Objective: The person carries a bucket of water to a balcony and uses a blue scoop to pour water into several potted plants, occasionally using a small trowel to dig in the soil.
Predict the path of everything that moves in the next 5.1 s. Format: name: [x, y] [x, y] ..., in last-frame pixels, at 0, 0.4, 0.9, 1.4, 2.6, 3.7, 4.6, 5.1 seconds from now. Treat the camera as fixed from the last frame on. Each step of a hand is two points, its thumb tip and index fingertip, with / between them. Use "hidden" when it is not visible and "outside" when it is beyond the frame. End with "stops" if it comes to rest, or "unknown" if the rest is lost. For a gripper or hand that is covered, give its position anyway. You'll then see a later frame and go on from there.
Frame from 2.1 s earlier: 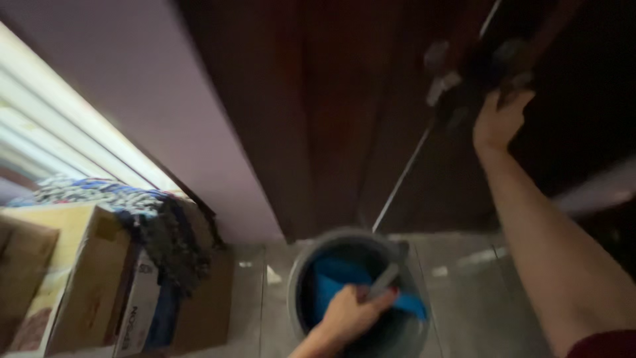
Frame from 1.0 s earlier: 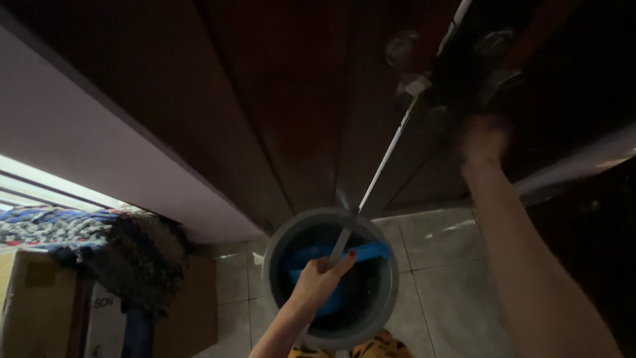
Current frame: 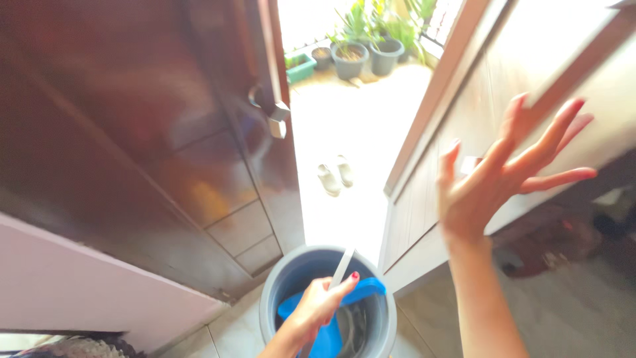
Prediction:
gray plastic bucket: [328, 308] [363, 266] [400, 185] [381, 102] [404, 37] [363, 17] [355, 15] [363, 23]
dark brown wooden door: [472, 154] [543, 165] [545, 191] [545, 191] hidden hidden hidden hidden
left hand: [356, 275]/[338, 300] [393, 237]/[372, 254] [411, 176]/[397, 176] [384, 97]/[380, 95] [401, 20]/[396, 18] [365, 21]/[367, 21] [354, 19]/[357, 20] [364, 25]/[367, 26]
right hand: [461, 151]/[519, 111] outside [417, 170]/[400, 152] [394, 94]/[390, 95] [405, 3]/[408, 1] [371, 7]/[376, 9] [359, 5]/[364, 11] [369, 13]/[374, 19]

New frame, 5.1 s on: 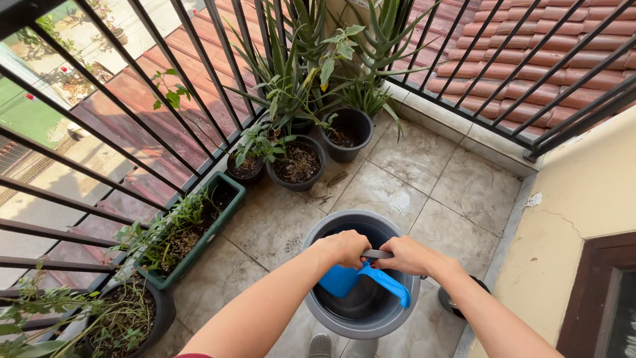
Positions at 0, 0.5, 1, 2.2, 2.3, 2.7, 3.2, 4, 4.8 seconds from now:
gray plastic bucket: [360, 274] [383, 218] [391, 200] [395, 175] stops
blue plastic water scoop: [342, 275] [342, 275] [342, 275] [386, 200] [388, 204] [386, 198] [377, 153] [312, 138] [314, 139]
left hand: [358, 266]/[363, 260] [383, 215]/[386, 215] [388, 202]/[391, 204] [380, 197]/[376, 197] [379, 199]/[376, 199] [377, 198]/[377, 198] [345, 143]/[348, 134] [314, 150]/[309, 148] [314, 150]/[312, 151]
right hand: [374, 269]/[382, 265] [394, 206]/[409, 217] [403, 191]/[403, 201] [392, 206]/[400, 211] [391, 209]/[399, 212] [394, 209]/[398, 213] [388, 166]/[396, 171] [321, 144]/[332, 139] [325, 144]/[336, 139]

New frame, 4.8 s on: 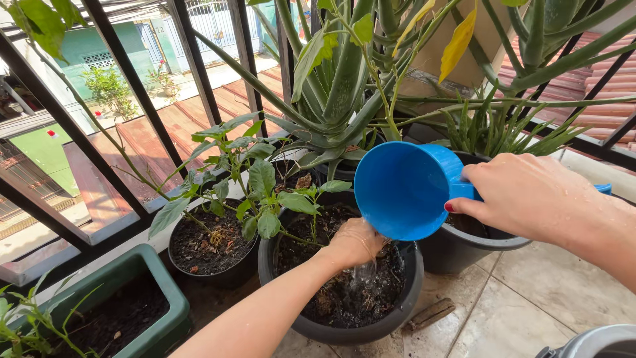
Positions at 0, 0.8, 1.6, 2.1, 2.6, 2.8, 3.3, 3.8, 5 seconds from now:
blue plastic water scoop: [407, 191] [409, 160] [386, 192] [485, 145] [563, 136] [551, 135] [520, 117] outside [197, 125]
left hand: [385, 231]/[377, 235] [375, 210]/[379, 225] [372, 253]/[368, 286] [419, 180]/[423, 196] [498, 178]/[499, 180] [498, 174]/[500, 179] [445, 149]/[434, 167] outside/[166, 21] [220, 207]/[231, 203]
right hand: [448, 209]/[486, 200] [449, 188]/[493, 178] [431, 218]/[478, 207] [528, 163]/[584, 190] [590, 173]/[622, 172] [578, 172]/[603, 170] [609, 134]/outside [315, 8]/[354, 36] [211, 134]/[235, 121]

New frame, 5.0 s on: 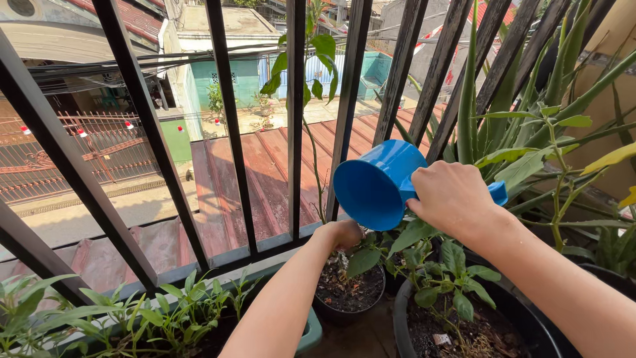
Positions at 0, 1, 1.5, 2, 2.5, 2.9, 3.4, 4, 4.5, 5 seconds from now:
blue plastic water scoop: [380, 185] [543, 88] outside outside outside outside [540, 208] [530, 205] [573, 236] outside
left hand: [341, 245]/[348, 243] [456, 171]/[443, 186] outside outside outside [532, 197]/[525, 197] [437, 211]/[428, 215] [429, 230]/[419, 228] [457, 206]/[451, 209] [530, 248]/[521, 252]
right hand: [412, 204]/[436, 199] [551, 201]/[591, 191] outside outside outside outside [552, 184]/[584, 190] [554, 181]/[576, 195] outside outside

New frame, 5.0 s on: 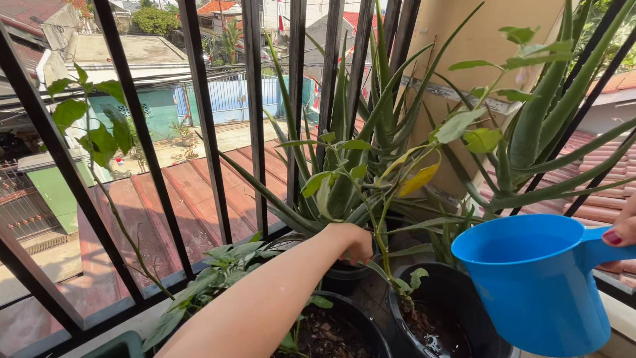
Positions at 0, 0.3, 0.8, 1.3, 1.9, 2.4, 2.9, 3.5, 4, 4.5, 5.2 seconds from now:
blue plastic water scoop: [532, 281] [502, 244] [434, 195] [421, 199] [418, 199] [435, 191] [453, 176] [437, 183] [426, 183] stops
left hand: [363, 259]/[362, 264] [359, 258]/[362, 250] [374, 260]/[383, 238] [368, 266]/[370, 249] [353, 267]/[356, 254] [388, 247]/[381, 250] [400, 227]/[400, 221] [393, 229]/[388, 214] [388, 227]/[387, 206] [381, 231]/[384, 212] [383, 234]/[386, 230]
right hand: [585, 238]/[597, 253] [541, 218]/[566, 236] [441, 185]/[469, 194] [421, 198]/[449, 202] [421, 202]/[444, 203] [447, 187]/[472, 191] [467, 169]/[486, 177] [441, 186]/[461, 195] [434, 193]/[447, 184] stops

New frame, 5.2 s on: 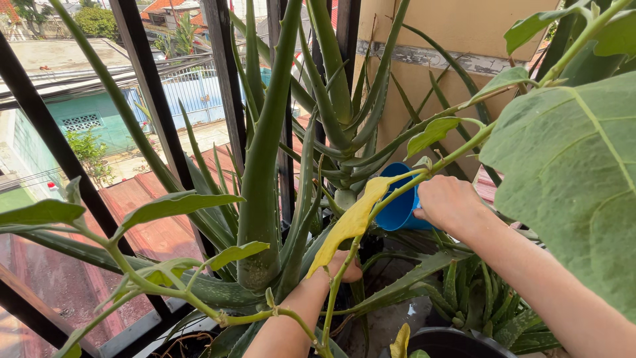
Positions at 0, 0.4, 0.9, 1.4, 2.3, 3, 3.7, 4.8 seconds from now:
blue plastic water scoop: [401, 199] [414, 193] [526, 202] outside outside outside hidden hidden
left hand: [353, 272]/[358, 262] [359, 277]/[361, 260] [329, 307]/[347, 288] outside [540, 265]/[531, 261] outside outside [334, 261]/[320, 234]
right hand: [419, 218]/[436, 205] [430, 210]/[447, 200] [579, 200]/[619, 229] outside outside unknown

